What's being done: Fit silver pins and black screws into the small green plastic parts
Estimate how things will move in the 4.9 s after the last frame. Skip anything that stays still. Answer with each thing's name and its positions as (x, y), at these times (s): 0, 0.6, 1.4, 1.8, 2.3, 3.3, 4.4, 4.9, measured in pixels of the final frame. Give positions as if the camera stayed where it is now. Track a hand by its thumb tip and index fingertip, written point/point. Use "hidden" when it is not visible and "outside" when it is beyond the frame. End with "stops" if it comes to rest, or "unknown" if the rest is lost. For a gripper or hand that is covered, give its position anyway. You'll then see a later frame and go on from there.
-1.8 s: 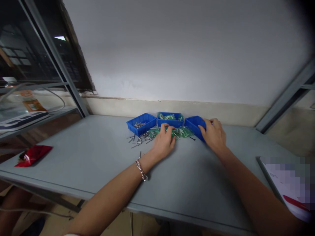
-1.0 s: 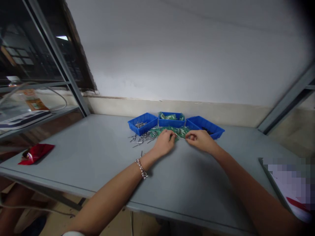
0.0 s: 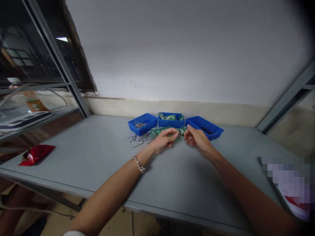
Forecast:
left hand: (180, 135)/(179, 136) (157, 129)/(159, 130) (158, 143)/(159, 143) (161, 139)/(160, 140) (163, 139)/(162, 140) (166, 143)/(165, 138) (133, 120)/(133, 121) (133, 121)/(133, 122)
right hand: (186, 125)/(185, 137) (199, 122)/(200, 128) (176, 139)/(175, 139) (174, 138)/(171, 145) (173, 134)/(172, 144) (170, 139)/(173, 146) unknown

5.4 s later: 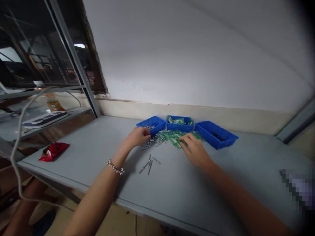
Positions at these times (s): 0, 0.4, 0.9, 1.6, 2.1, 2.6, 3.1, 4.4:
silver pin: hidden (150, 143) (174, 149) (169, 142) (171, 145) (143, 125) hidden hidden
left hand: (149, 135)/(148, 136) (148, 148)/(148, 148) (174, 151)/(172, 150) (169, 137)/(170, 148) (172, 141)/(171, 151) (143, 125)/(143, 126) (152, 133)/(155, 133) (177, 148)/(176, 143)
right hand: (182, 142)/(179, 141) (178, 146)/(174, 146) (175, 145)/(178, 154) (181, 141)/(183, 147) (179, 144)/(179, 146) (184, 140)/(184, 138) (183, 141)/(182, 139) (178, 142)/(181, 150)

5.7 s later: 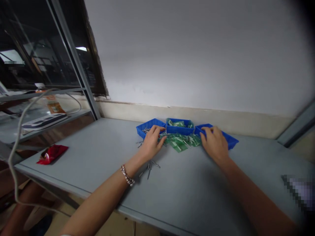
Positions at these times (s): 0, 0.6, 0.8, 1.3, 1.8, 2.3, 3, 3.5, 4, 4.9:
small green plastic bag: hidden (185, 136) (176, 139) (173, 139) (172, 142) (173, 146) (170, 143) (172, 141) (186, 116) hidden
left hand: (165, 137)/(166, 131) (167, 142)/(169, 137) (171, 141)/(171, 142) (171, 140)/(170, 146) (168, 140)/(171, 136) (173, 144)/(170, 149) (168, 136)/(169, 147) (171, 141)/(168, 148) (166, 140)/(166, 138) (166, 141)/(167, 137)
right hand: (201, 134)/(202, 130) (186, 135)/(186, 140) (180, 137)/(185, 144) (178, 136)/(177, 149) (175, 140)/(180, 148) (173, 141)/(176, 146) (174, 144)/(172, 142) (172, 142)/(172, 144) (187, 118)/(187, 119) (180, 141)/(177, 138)

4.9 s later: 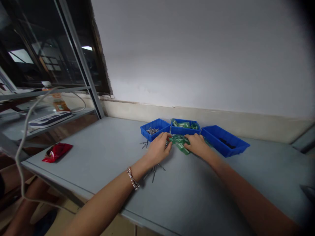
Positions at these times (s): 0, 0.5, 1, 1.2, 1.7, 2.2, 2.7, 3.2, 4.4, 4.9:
left hand: (172, 143)/(173, 138) (178, 145)/(175, 148) unknown
right hand: (185, 143)/(183, 139) (183, 140)/(182, 139) (179, 145)/(178, 147) (179, 145)/(179, 147) (181, 145)/(180, 146) (184, 142)/(184, 143) (184, 146)/(180, 142) (182, 142)/(179, 142) (180, 144)/(178, 144) (180, 144)/(179, 144)

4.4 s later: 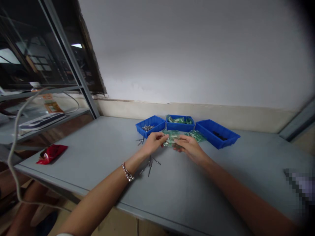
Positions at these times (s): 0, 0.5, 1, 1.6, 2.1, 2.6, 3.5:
small green plastic bag: (171, 138) (172, 137) (173, 133) (185, 120) (187, 120) stops
small green plastic bag: hidden hidden hidden (180, 141) (180, 141) (179, 138) (172, 141)
left hand: (169, 136)/(167, 143) (169, 140)/(168, 143) (169, 139)/(168, 140) (165, 139)/(166, 136) (165, 138)/(165, 134) (164, 138)/(166, 134) (171, 140)/(168, 145)
right hand: (174, 138)/(172, 139) (174, 139)/(173, 139) (178, 132)/(178, 133) (188, 119)/(188, 119) (191, 136)/(187, 135) (185, 144)/(182, 143) (174, 141)/(173, 143)

